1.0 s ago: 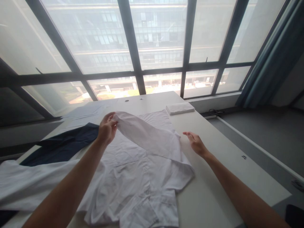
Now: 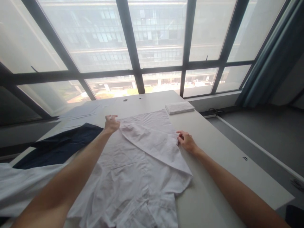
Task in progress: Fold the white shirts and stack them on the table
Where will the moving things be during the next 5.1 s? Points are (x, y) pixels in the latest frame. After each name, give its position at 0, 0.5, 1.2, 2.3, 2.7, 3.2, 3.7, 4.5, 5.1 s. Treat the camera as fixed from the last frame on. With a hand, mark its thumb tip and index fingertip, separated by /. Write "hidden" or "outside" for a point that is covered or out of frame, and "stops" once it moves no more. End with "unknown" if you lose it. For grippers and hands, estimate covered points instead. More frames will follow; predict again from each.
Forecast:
right hand: (178, 138)/(175, 133) (179, 137)/(176, 135) (179, 137)/(175, 136) (178, 138)/(176, 136) (176, 154)/(178, 155) (185, 168)/(186, 169) (190, 172)/(190, 174) (179, 138)/(179, 132) (169, 157)/(171, 144)

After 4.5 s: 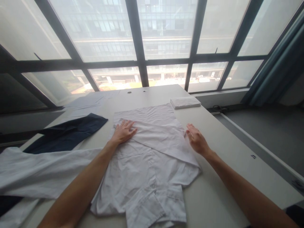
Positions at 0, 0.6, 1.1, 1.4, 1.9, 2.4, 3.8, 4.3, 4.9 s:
right hand: (186, 132)/(185, 126) (174, 150)/(176, 138) (176, 144)/(175, 134) (189, 130)/(189, 124) (178, 140)/(175, 131) (182, 137)/(180, 127) unknown

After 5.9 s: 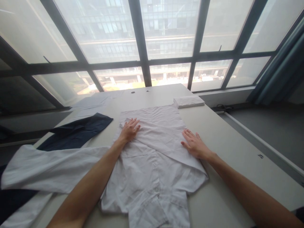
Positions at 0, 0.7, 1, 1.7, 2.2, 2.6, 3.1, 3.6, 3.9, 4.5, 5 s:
left hand: (140, 126)/(140, 121) (147, 131)/(148, 123) (149, 136)/(151, 127) (149, 134)/(151, 126) (142, 129)/(142, 122) (139, 126)/(136, 121) (142, 128)/(142, 122) (144, 129)/(144, 121) (149, 134)/(151, 126) (141, 128)/(138, 121) (141, 127)/(139, 121)

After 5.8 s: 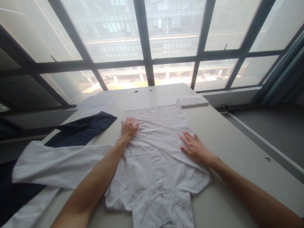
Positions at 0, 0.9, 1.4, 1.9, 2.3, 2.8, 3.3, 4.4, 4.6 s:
left hand: (138, 123)/(136, 118) (144, 127)/(142, 121) (144, 126)/(142, 120) (144, 127)/(142, 121) (141, 124)/(142, 121) (124, 133)/(128, 129) (47, 155)/(48, 149) (136, 145)/(138, 137) (122, 151)/(127, 148)
right hand: (182, 146)/(180, 135) (184, 143)/(183, 134) (185, 141)/(185, 132) (181, 147)/(179, 137) (182, 147)/(179, 137) (183, 145)/(180, 136) (183, 146)/(180, 137) (181, 148)/(175, 144) (178, 148)/(172, 146)

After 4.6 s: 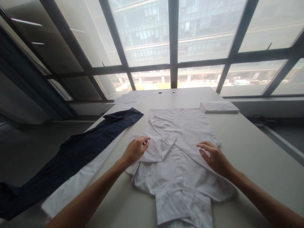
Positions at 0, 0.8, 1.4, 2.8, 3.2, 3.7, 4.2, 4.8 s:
left hand: (149, 142)/(153, 140) (135, 137)/(139, 136) (147, 146)/(150, 139) (152, 156)/(156, 145) (153, 152)/(155, 141) (151, 155)/(155, 144) (156, 163)/(162, 150) (154, 158)/(160, 146)
right hand: (200, 150)/(194, 147) (170, 129)/(171, 132) (204, 108)/(206, 110) unknown

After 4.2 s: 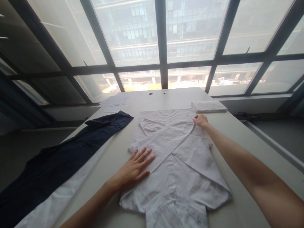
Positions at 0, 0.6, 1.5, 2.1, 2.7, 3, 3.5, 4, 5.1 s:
left hand: (149, 172)/(155, 157) (147, 168)/(153, 153) (145, 167)/(150, 151) (143, 160)/(145, 149) (147, 165)/(151, 152) (149, 167)/(154, 153) unknown
right hand: (194, 119)/(194, 120) (202, 119)/(199, 117) (186, 151)/(187, 140) (187, 149)/(187, 138) (190, 147)/(190, 137) (200, 138)/(197, 131) (198, 142)/(195, 134) (198, 140)/(195, 133) (215, 133)/(211, 131)

